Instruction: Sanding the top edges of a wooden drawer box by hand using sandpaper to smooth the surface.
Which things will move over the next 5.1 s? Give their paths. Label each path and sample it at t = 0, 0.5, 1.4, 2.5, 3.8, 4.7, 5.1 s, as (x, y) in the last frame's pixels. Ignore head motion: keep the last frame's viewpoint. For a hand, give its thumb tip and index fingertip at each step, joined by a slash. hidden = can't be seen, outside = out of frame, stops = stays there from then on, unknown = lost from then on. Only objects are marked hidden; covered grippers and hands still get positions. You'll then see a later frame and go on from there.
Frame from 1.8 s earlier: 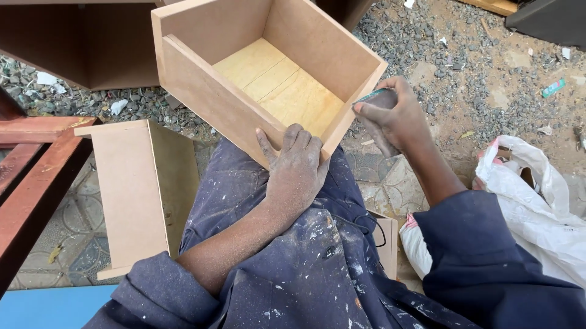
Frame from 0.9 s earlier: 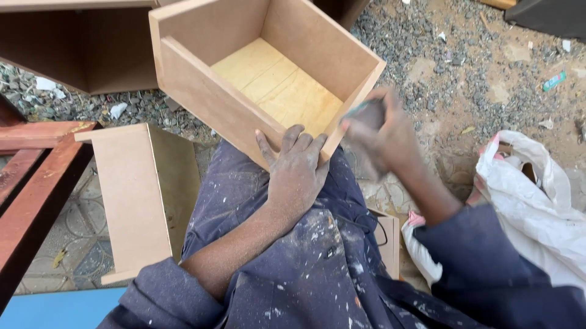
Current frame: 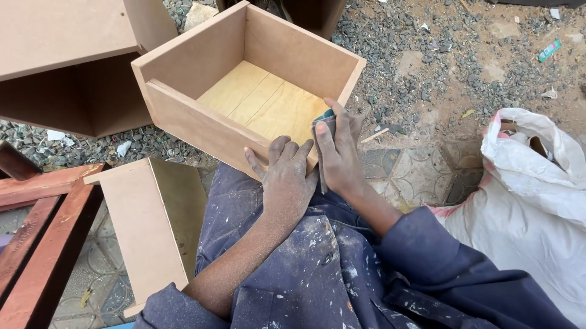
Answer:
folded sandpaper: (324, 133) (319, 139) (345, 99) (339, 123) (337, 128) (327, 156) (349, 116)
left hand: (314, 171)/(308, 144) (313, 173)/(308, 149) (314, 165)/(308, 145) (326, 170)/(279, 118) (318, 166)/(301, 158) (318, 168)/(302, 159) (320, 168)/(306, 161)
right hand: (317, 122)/(323, 100) (323, 129)/(314, 100) (342, 89)/(345, 84) (340, 113)/(323, 130) (340, 139)/(328, 124) (329, 162)/(325, 155) (351, 127)/(350, 127)

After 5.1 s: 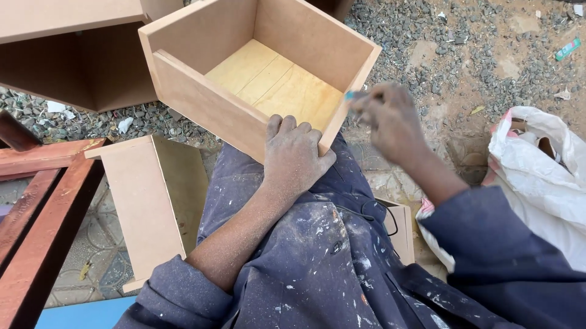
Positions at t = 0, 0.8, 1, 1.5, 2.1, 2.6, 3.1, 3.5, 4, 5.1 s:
open wooden drawer box: (259, 78) (262, 69) (262, 68) (267, 72) (275, 79) (282, 74) (281, 75) (283, 79) (279, 78) (263, 85)
folded sandpaper: (361, 101) (358, 102) (336, 138) (337, 144) (356, 100) (333, 159) (333, 156) (383, 116) (383, 123) (383, 128)
left hand: (328, 152)/(313, 144) (326, 149)/(314, 141) (321, 149)/(312, 142) (326, 154)/(316, 144) (328, 152)/(316, 145) (321, 157)/(317, 145) (324, 160)/(315, 145) (340, 162)/(318, 143) (338, 156)/(323, 142) (313, 159)/(292, 156)
right hand: (362, 113)/(361, 113) (356, 113)/(352, 112) (333, 154)/(333, 142) (336, 159)/(334, 148) (351, 109)/(353, 105) (315, 177)/(315, 149) (314, 169)/(321, 138) (387, 124)/(379, 106) (376, 128)/(377, 103) (391, 130)/(379, 126)

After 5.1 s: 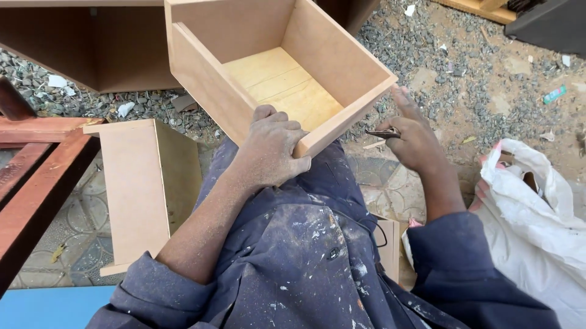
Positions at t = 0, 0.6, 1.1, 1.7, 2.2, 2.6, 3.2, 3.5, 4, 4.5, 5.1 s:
open wooden drawer box: (275, 78) (274, 85) (271, 79) (278, 71) (292, 80) (290, 81) (285, 81) (284, 77) (286, 77) (290, 78) (273, 75)
folded sandpaper: (384, 134) (331, 161) (371, 134) (385, 119) (351, 149) (368, 136) (358, 142) (356, 140) (363, 136) (357, 147) (384, 148)
left hand: (315, 154)/(295, 150) (295, 153)/(272, 150) (288, 148)/(266, 141) (297, 131)/(297, 123) (314, 124)/(322, 121) (328, 121)/(335, 118) (325, 110)/(332, 112) (331, 115)/(337, 109) (329, 115)/(336, 108) (326, 106)/(325, 106) (337, 126)/(335, 111)
right hand: (391, 137)/(380, 133) (341, 163)/(328, 157) (381, 143)/(369, 132) (387, 123)/(380, 117) (354, 155)/(340, 146) (379, 142)/(367, 136) (366, 146)/(350, 139) (370, 145)/(357, 141) (374, 141)/(362, 135) (367, 159)/(353, 147) (379, 135)/(383, 134)

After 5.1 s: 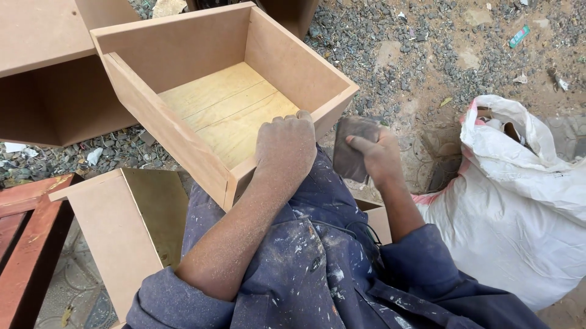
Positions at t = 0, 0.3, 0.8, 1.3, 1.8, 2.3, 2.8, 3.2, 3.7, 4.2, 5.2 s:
folded sandpaper: (353, 148) (360, 110) (352, 105) (327, 110) (337, 101) (326, 114) (345, 100) (340, 104) (325, 116) (337, 110) (351, 101)
left hand: (301, 137)/(297, 121) (299, 145)/(298, 120) (304, 134)/(295, 132) (302, 135)/(297, 129) (302, 133)/(296, 128) (299, 135)/(295, 131) (302, 133)/(296, 131) (300, 133)/(293, 110) (301, 136)/(298, 132) (304, 132)/(298, 134) (302, 129)/(297, 127)
right hand: (346, 136)/(350, 134) (358, 110)/(349, 95) (351, 102)/(340, 101) (332, 110)/(320, 108) (347, 103)/(333, 99) (335, 121)/(318, 115) (351, 106)/(339, 100) (345, 103)/(335, 109) (329, 124)/(325, 116) (343, 113)/(336, 109) (363, 105)/(350, 97)

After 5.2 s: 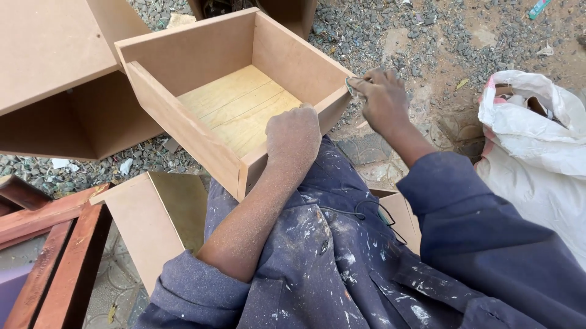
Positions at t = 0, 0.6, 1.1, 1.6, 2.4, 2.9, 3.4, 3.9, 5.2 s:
open wooden drawer box: (236, 99) (233, 108) (231, 109) (235, 110) (238, 110) (244, 108) (243, 101) (241, 100) (241, 109)
folded sandpaper: (355, 89) (341, 92) (333, 102) (325, 112) (327, 102) (324, 114) (317, 119) (314, 115) (365, 119)
left hand: (306, 121)/(301, 120) (320, 114)/(304, 116) (334, 90)/(291, 78) (302, 79)/(287, 78) (292, 76)/(276, 74) (305, 80)/(289, 78) (317, 81)/(305, 88) (333, 101)/(312, 96) (332, 109)/(316, 104)
right hand: (368, 91)/(354, 85) (350, 89)/(336, 89) (347, 97)/(343, 101) (337, 104)/(319, 106) (342, 98)/(322, 93) (337, 111)/(319, 103) (319, 132)/(305, 109) (318, 134)/(318, 115) (379, 118)/(365, 117)

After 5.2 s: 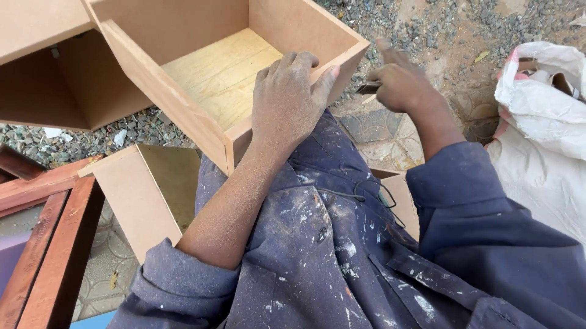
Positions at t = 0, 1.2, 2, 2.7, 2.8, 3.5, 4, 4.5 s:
open wooden drawer box: (227, 69) (228, 62) (224, 62) (227, 65) (228, 63) (224, 55) (218, 63) (213, 66)
folded sandpaper: (369, 89) (345, 93) (327, 109) (308, 125) (307, 127) (265, 173) (297, 125) (276, 115)
left hand: (330, 73)/(313, 67) (335, 95)/(318, 84) (328, 115)/(311, 86) (262, 148)/(250, 120) (245, 146)/(222, 107) (270, 137)/(257, 115) (278, 127)/(259, 121) (275, 125)/(258, 124)
right hand: (385, 87)/(370, 87) (345, 99)/(349, 92) (315, 123)/(299, 100) (321, 125)/(308, 124) (320, 127)/(306, 125) (278, 168)/(264, 163) (289, 137)/(271, 97) (281, 116)/(263, 106)

